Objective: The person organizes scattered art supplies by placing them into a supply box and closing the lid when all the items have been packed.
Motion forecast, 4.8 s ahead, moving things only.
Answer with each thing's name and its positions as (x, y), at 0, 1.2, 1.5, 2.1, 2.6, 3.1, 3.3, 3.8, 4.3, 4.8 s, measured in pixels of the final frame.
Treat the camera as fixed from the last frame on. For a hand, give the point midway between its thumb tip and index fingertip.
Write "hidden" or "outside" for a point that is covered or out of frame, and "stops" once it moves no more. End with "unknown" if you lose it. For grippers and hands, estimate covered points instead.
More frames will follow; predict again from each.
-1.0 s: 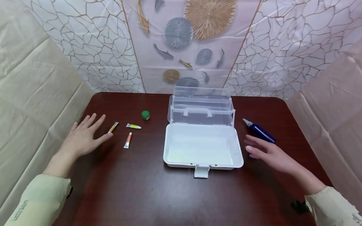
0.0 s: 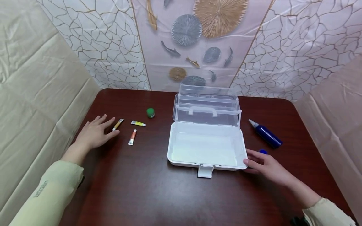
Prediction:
ochre paint tube: (118, 124) (118, 124) (118, 124) (120, 125) (121, 126) (120, 127) (120, 125) (124, 122) (136, 119) (152, 119)
left hand: (122, 124) (123, 125) (123, 125) (122, 125) (122, 126) (121, 126) (121, 125) (125, 122) (136, 118) (152, 119)

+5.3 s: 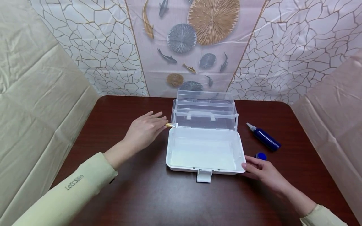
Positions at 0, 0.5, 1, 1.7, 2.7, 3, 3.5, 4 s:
ochre paint tube: (171, 125) (185, 127) (192, 130) stops
left hand: (171, 123) (185, 126) (193, 129) (192, 132) (192, 130) (183, 124) (160, 119) (146, 118)

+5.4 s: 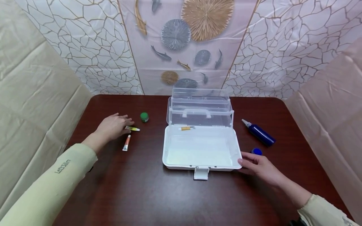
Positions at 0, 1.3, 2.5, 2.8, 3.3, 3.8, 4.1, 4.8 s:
lemon yellow paint tube: (133, 129) (132, 129) (134, 129) (135, 128) (137, 126) (147, 125) (157, 125) (183, 126)
left hand: (136, 127) (136, 129) (139, 129) (139, 128) (140, 126) (150, 127) (159, 125) (183, 128)

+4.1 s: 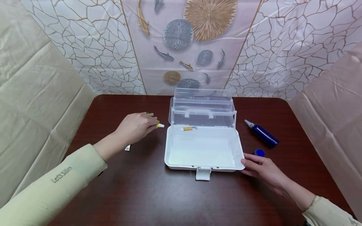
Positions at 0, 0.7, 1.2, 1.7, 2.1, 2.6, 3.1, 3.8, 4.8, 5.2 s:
lemon yellow paint tube: (159, 126) (186, 126) (200, 127) (208, 128) (211, 129) (211, 129) (209, 129) (206, 130) stops
left hand: (161, 126) (186, 128) (201, 129) (208, 129) (210, 130) (210, 130) (210, 131) (190, 129) (144, 122) (136, 128)

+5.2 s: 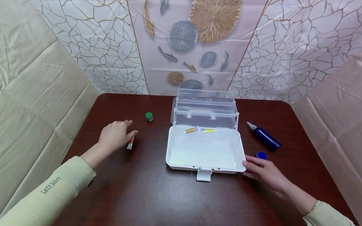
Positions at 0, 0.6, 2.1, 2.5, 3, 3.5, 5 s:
orange-red paint tube: (131, 143) (132, 141) (133, 139) (135, 140) (136, 140) (136, 139) (163, 119)
left hand: (139, 127) (137, 135) (136, 139) (137, 139) (138, 139) (137, 139) (165, 119)

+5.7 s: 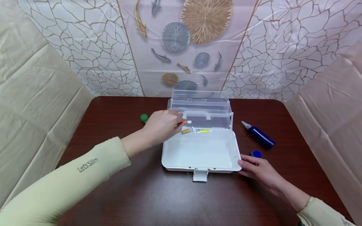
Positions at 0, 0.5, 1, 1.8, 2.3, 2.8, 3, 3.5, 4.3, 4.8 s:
orange-red paint tube: (185, 122) (206, 127) (219, 129) (226, 132) (226, 132) (225, 132) (224, 132) stops
left hand: (185, 124) (203, 128) (217, 130) (223, 132) (224, 132) (224, 131) (223, 132) (201, 130) (152, 112) (145, 114)

